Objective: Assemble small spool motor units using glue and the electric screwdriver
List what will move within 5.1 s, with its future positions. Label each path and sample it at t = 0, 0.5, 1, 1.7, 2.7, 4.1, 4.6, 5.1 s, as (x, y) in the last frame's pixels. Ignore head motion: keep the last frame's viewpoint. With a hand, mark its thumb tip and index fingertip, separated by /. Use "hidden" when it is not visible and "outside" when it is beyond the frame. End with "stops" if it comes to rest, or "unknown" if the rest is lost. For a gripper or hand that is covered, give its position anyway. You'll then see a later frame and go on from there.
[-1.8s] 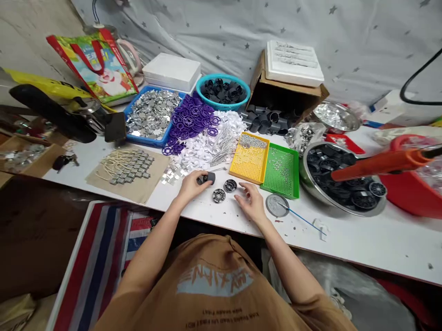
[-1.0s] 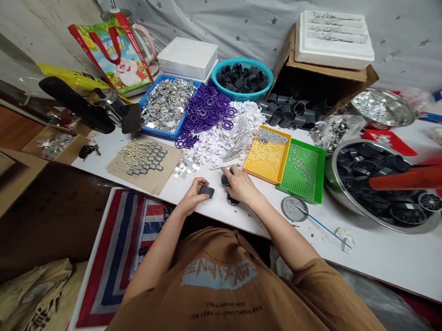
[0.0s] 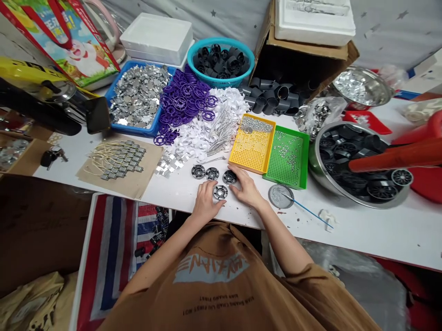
black plastic spool housing: (220, 192) (214, 190) (214, 190) (210, 191) stops
black plastic spool housing: (230, 177) (230, 189) stops
left hand: (224, 199)/(218, 183) (216, 197)/(214, 183) (218, 197)/(215, 184) (161, 182)/(162, 177) (103, 176)/(98, 177) (105, 169)/(96, 174) unknown
right hand: (232, 185)/(227, 167) (232, 200)/(231, 178) (225, 198)/(228, 177) (230, 191)/(227, 178) (134, 171)/(136, 167) (233, 191)/(227, 192) (234, 193)/(227, 193) (237, 200)/(227, 193)

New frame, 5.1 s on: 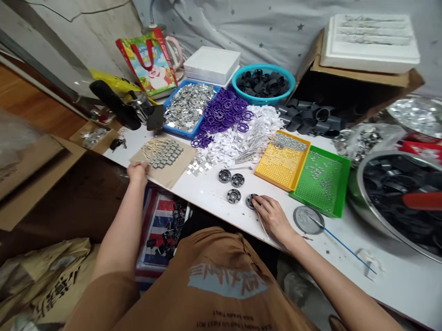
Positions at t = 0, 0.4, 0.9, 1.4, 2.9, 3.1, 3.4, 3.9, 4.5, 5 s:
small silver motor with wire: hidden (222, 188) (237, 195) hidden hidden hidden (237, 198) stops
small silver motor with wire: hidden hidden hidden hidden hidden (186, 137) (239, 168) (239, 178) (233, 176) (233, 178)
left hand: (145, 155)/(141, 155) (217, 187)/(220, 182) (235, 198)/(239, 193) (236, 204)/(237, 190) (156, 166)/(152, 164) (149, 162)/(145, 164) (191, 165)/(186, 162) (229, 186)/(236, 182) (227, 177)/(233, 175) (225, 176)/(225, 172)
right hand: (259, 210)/(250, 201) (267, 209)/(253, 197) (254, 203)/(244, 194) (236, 200)/(235, 199) (177, 152)/(176, 146) (189, 145)/(186, 139) (239, 170)/(235, 167) (244, 177)/(241, 174) (236, 177)/(233, 178) (236, 179)/(230, 180)

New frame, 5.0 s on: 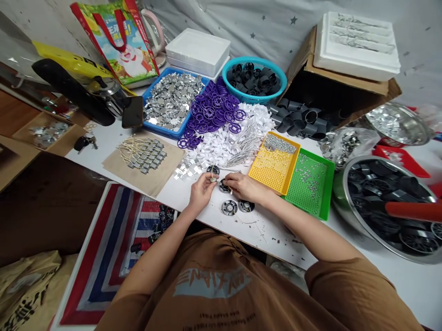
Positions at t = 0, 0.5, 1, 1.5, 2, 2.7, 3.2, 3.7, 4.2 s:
black plastic spool housing: (213, 171) (213, 171) (213, 171) (211, 171) (204, 182) (204, 185) (204, 183) (191, 183) (191, 183)
black plastic spool housing: (225, 186) (225, 185) (230, 188) (229, 187) (229, 187) (229, 187) (229, 187) (237, 190) (204, 178)
small silver motor with wire: (225, 185) (226, 185) (231, 188) (218, 193) stops
small silver motor with wire: (213, 179) (216, 185) (209, 176) (214, 167) (211, 175) (206, 184) (205, 183) (191, 183) (191, 183)
left hand: (217, 184)/(218, 179) (219, 187)/(221, 182) (214, 180)/(209, 171) (215, 178)/(207, 162) (209, 189)/(207, 169) (208, 191)/(205, 173) (207, 191)/(207, 174) (228, 196)/(240, 193) (235, 208)/(242, 199)
right hand: (229, 187)/(222, 187) (228, 186)/(225, 187) (236, 185)/(224, 179) (216, 167)/(216, 164) (211, 175)/(212, 172) (207, 185)/(206, 184) (211, 193)/(206, 191) (268, 208)/(261, 203) (263, 216)/(259, 214)

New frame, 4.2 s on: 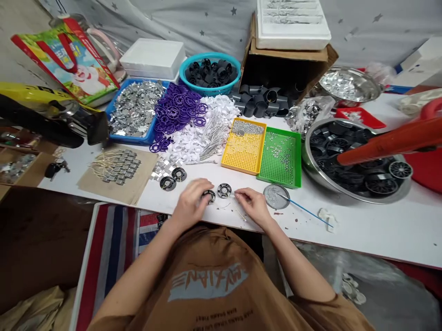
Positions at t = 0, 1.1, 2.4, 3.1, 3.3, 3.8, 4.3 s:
black plastic spool housing: (208, 196) (209, 220) (215, 228) (217, 231) (210, 230) (206, 227) (211, 227)
small silver motor with wire: hidden (211, 220) (215, 229) (217, 232) (212, 230) (207, 225) (212, 228)
left hand: (206, 195)/(211, 185) (215, 231)/(211, 210) (220, 232)/(214, 220) (219, 238)/(220, 225) (220, 241)/(216, 223) (219, 247)/(213, 221) (215, 240)/(218, 223)
right hand: (237, 198)/(235, 197) (214, 221)/(217, 219) (222, 225)/(223, 230) (222, 236)/(220, 241) (221, 238)/(218, 233) (228, 237)/(227, 240) (226, 235)/(224, 235)

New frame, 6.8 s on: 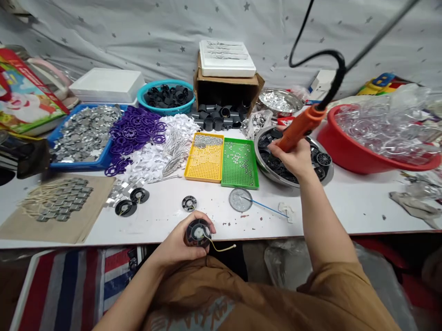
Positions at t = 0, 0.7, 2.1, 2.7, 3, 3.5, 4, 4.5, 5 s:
black plastic spool housing: (198, 234) (208, 184) (206, 195) (220, 185) (225, 160) (207, 190) (212, 189) (211, 201) (204, 208)
small silver motor with wire: (199, 234) (209, 185) (207, 195) (221, 185) (226, 160) (207, 191) (212, 190) (211, 201) (204, 208)
orange electric screwdriver: (298, 130) (245, 122) (256, 139) (278, 134) (301, 130) (267, 132) (279, 121) (277, 125) (269, 132)
left hand: (207, 253)/(209, 226) (215, 194)/(215, 182) (213, 205)/(219, 185) (227, 195)/(231, 179) (231, 171)/(236, 158) (213, 203)/(219, 190) (220, 199)/(224, 183) (216, 211)/(224, 185) (209, 218)/(219, 191)
right hand: (272, 146)/(284, 131) (228, 126)/(234, 123) (234, 146)/(241, 141) (245, 142)/(254, 135) (265, 134)/(275, 128) (245, 136)/(253, 133) (250, 128)/(260, 122) (245, 134)/(245, 135) (233, 145)/(238, 147)

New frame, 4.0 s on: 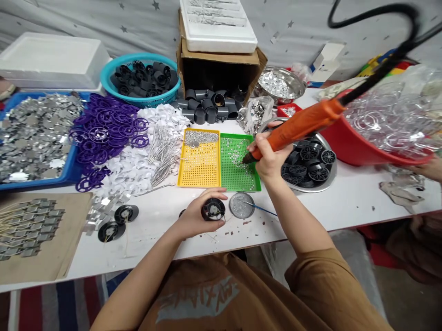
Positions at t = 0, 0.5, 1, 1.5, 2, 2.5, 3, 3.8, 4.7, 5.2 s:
black plastic spool housing: (213, 210) (214, 224) (206, 234) (205, 234) (202, 234) (202, 233) (204, 234) (197, 233) (193, 225) (192, 220)
small silver motor with wire: (214, 211) (214, 224) (206, 233) (205, 234) (202, 234) (202, 233) (204, 234) (197, 233) (194, 224) (193, 220)
orange electric screwdriver: (298, 127) (319, 159) (307, 170) (311, 173) (310, 172) (306, 172) (303, 176) (312, 183) (282, 187) (287, 188)
left hand: (224, 222)/(227, 202) (220, 235)/(228, 204) (213, 244)/(222, 213) (213, 248)/(221, 214) (211, 247)/(220, 215) (209, 246)/(220, 216) (209, 246)/(222, 217) (210, 251)/(214, 222) (207, 240)/(207, 212) (205, 234)/(202, 206)
right hand: (259, 135)/(270, 125) (267, 168)/(262, 160) (248, 182)/(252, 178) (250, 186)/(256, 177) (249, 184)/(257, 176) (245, 186)/(255, 172) (243, 189)/(255, 172) (251, 192)/(260, 174) (224, 199)/(238, 184) (229, 200)/(241, 181)

